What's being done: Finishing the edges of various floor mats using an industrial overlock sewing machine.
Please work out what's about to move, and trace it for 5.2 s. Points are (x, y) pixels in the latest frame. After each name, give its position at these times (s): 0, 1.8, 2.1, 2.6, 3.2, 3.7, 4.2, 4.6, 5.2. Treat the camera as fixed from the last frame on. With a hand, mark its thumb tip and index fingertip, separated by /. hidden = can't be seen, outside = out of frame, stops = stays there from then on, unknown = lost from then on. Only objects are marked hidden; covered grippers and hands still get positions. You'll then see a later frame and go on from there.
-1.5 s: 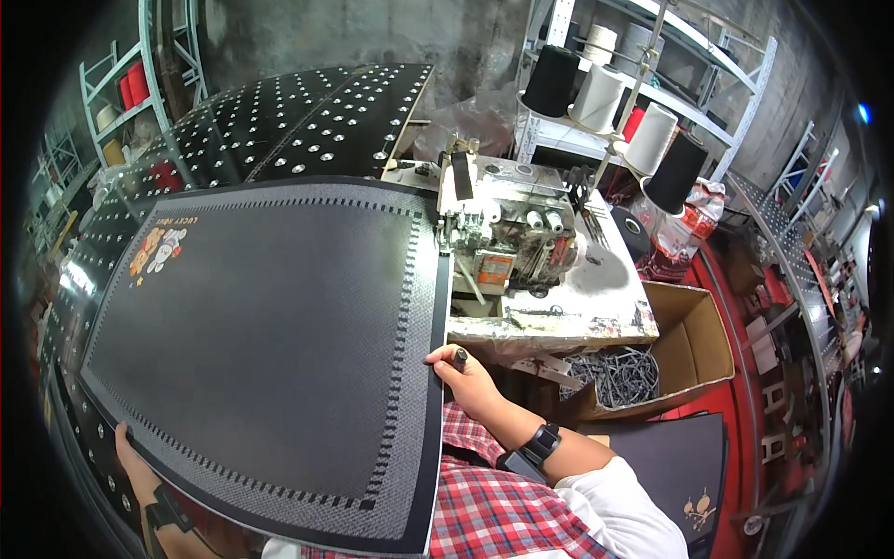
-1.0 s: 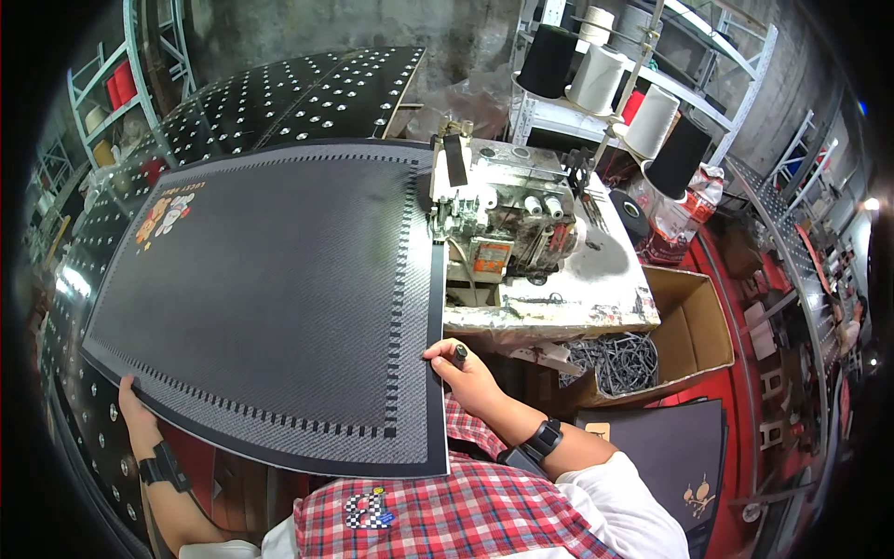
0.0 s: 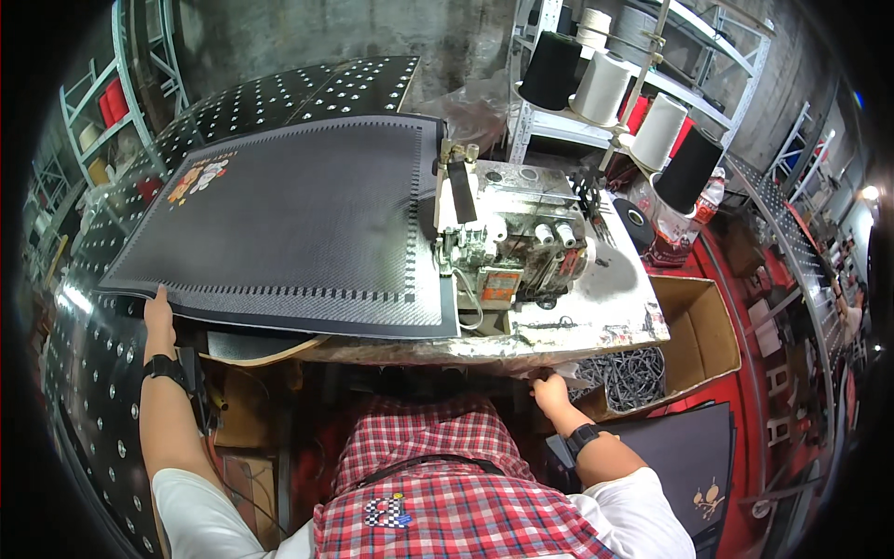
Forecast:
dark gray Lucky Home mat with bear and rabbit: (300, 217) (294, 192) (304, 187) (271, 200) (204, 374) (212, 385) (243, 396) (240, 381) (266, 349)
small black lighter: hidden hidden hidden (618, 356) (544, 335) (461, 309) (462, 320) (450, 361) (453, 383)
left hand: (160, 286)/(162, 289) (168, 263)/(160, 280) (174, 257)/(166, 270) (153, 291)/(144, 302) unknown
right hand: (533, 378)/(532, 377) (664, 357)/(661, 368) (688, 349)/(682, 358) (608, 346)/(605, 358) (419, 289)/(410, 281) (437, 316)/(428, 299) (440, 323)/(433, 310) (430, 365)/(424, 359) (430, 400)/(427, 393)

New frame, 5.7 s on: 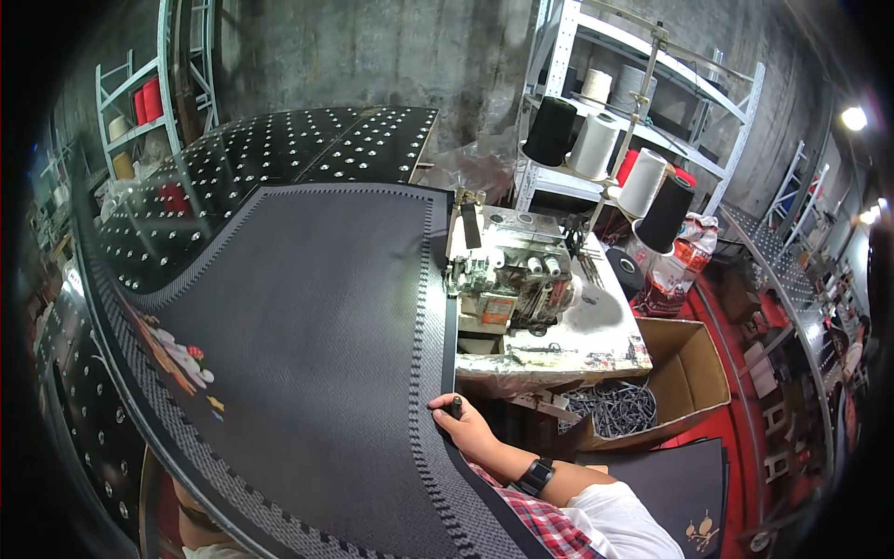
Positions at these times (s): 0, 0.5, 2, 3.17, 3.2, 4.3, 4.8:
dark gray Lucky Home mat with bear and rabbit: (307, 356) (319, 313) (360, 212) (256, 258) (242, 269) (254, 386) (265, 363)
small black lighter: (455, 407) (460, 405) (476, 393) (443, 319) (443, 318) (466, 339) (468, 342)
left hand: (142, 385)/(134, 327) (139, 389)/(154, 342) (233, 262)/(221, 272) (178, 370)/(166, 339) (181, 386)/(167, 347) (87, 445)/(77, 440) (113, 443)/(107, 438)
right hand: (434, 413)/(433, 407) (441, 409)/(435, 400) (460, 389)/(458, 401) (430, 321)/(426, 307) (429, 316)/(424, 305) (444, 341)/(439, 336) (448, 348)/(443, 343)

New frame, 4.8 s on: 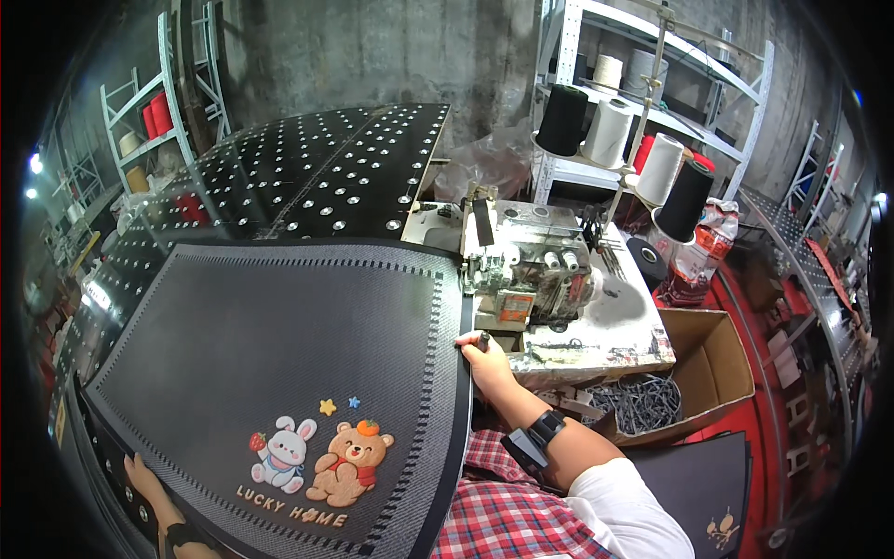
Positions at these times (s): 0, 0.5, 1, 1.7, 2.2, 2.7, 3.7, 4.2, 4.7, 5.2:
dark gray Lucky Home mat with bear and rabbit: (279, 370) (299, 334) (311, 299) (330, 248) (320, 221) (321, 213) (244, 350) (224, 352) (263, 386) (250, 395)
small black lighter: (483, 341) (480, 370) (480, 374) (489, 375) (489, 380) (488, 378) (464, 309) (475, 320) (465, 376) (472, 371)
left hand: (133, 454)/(127, 449) (146, 405)/(153, 401) (162, 358)/(169, 355) (190, 299)/(195, 300) (202, 277)/(202, 288) (206, 272)/(206, 285) unknown
right hand: (463, 348)/(459, 343) (461, 375)/(452, 368) (460, 379)/(452, 374) (470, 373)/(463, 376) (474, 377)/(471, 386) (473, 375)/(468, 385) (444, 311)/(438, 297) (453, 328)/(442, 316) (445, 383)/(437, 375) (453, 376)/(447, 372)

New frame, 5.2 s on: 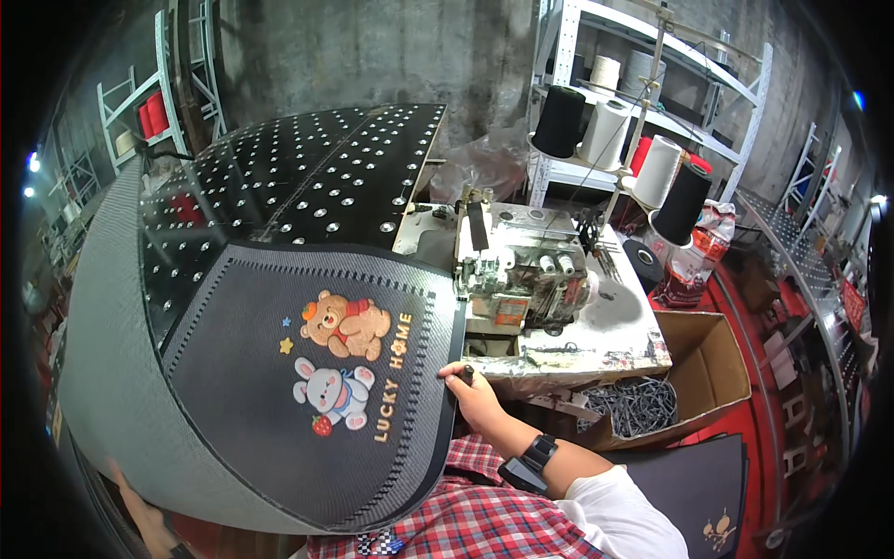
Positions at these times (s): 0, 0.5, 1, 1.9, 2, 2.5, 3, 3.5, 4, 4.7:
dark gray Lucky Home mat with bear and rabbit: (244, 398) (275, 361) (302, 351) (287, 338) (303, 318) (314, 289) (352, 239) (360, 212) (317, 206) (332, 206)
small black lighter: (467, 375) (462, 392) (466, 396) (473, 403) (476, 402) (482, 398) (509, 387) (516, 394) stops
left hand: (109, 463)/(123, 458) (141, 436)/(149, 444) (170, 386)/(180, 384) (116, 413)/(134, 381) (116, 386)/(146, 353) (201, 355)/(208, 346) (224, 303)/(216, 312) (247, 267)/(241, 265) (211, 269)/(208, 279) (392, 292)/(410, 262)
right hand: (447, 379)/(441, 375) (445, 394)/(441, 390) (447, 401)/(442, 397) (455, 408)/(444, 395) (459, 407)/(448, 394) (463, 404)/(455, 395) (493, 384)/(492, 387) (500, 391)/(500, 398) stops

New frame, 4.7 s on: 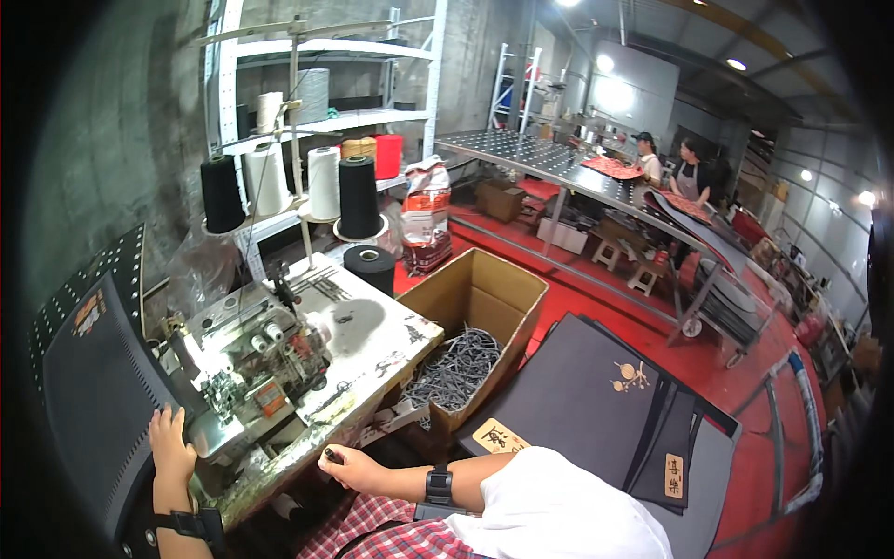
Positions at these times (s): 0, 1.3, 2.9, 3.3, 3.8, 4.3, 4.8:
dark gray Lucky Home mat with bear and rabbit: (98, 405) (96, 401) (89, 414) stops
small black lighter: (332, 456) (315, 460) (196, 418) (186, 416) (187, 424) (179, 416) (229, 440)
left hand: (186, 449)/(177, 413) (158, 402)/(155, 389) (175, 408)/(167, 380) (172, 411)/(173, 392) (181, 423)/(187, 410) (180, 428)/(186, 422) (170, 439)/(172, 426)
right hand: (319, 460)/(327, 467) (302, 467)/(309, 472) (196, 405)/(194, 425) (188, 404)/(187, 426) (185, 410)/(190, 435) (179, 424)/(178, 408) (217, 448)/(227, 452)

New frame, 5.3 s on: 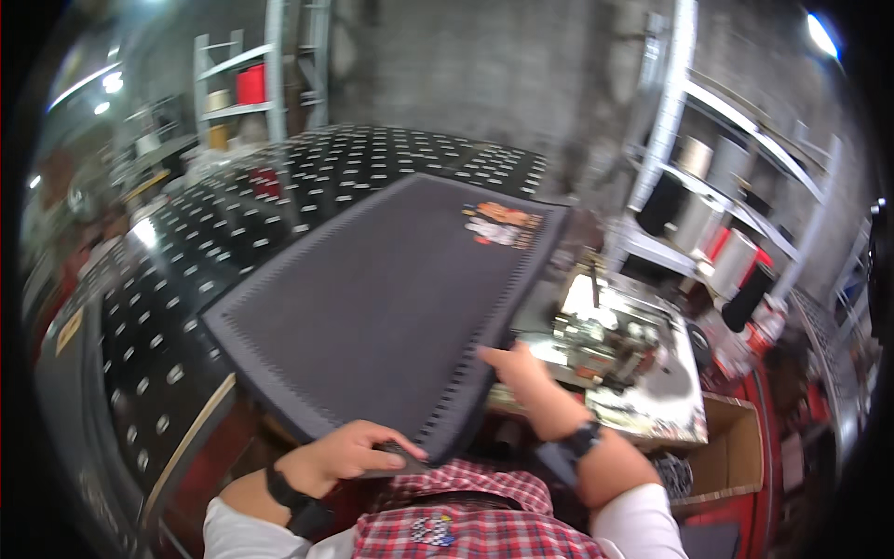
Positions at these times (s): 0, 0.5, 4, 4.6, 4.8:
dark gray Lucky Home mat with bear and rabbit: (391, 307) (431, 351) hidden hidden hidden
bunch of gray mats with gold label and bamboo print: (70, 405) (70, 405) (65, 421) (90, 436) (129, 471)
left hand: (403, 465)/(421, 455) (265, 406)/(260, 405) unknown
right hand: (484, 354)/(494, 358) (608, 325)/(613, 299) (540, 478)/(548, 476) (544, 469)/(549, 464) (553, 460)/(550, 464)

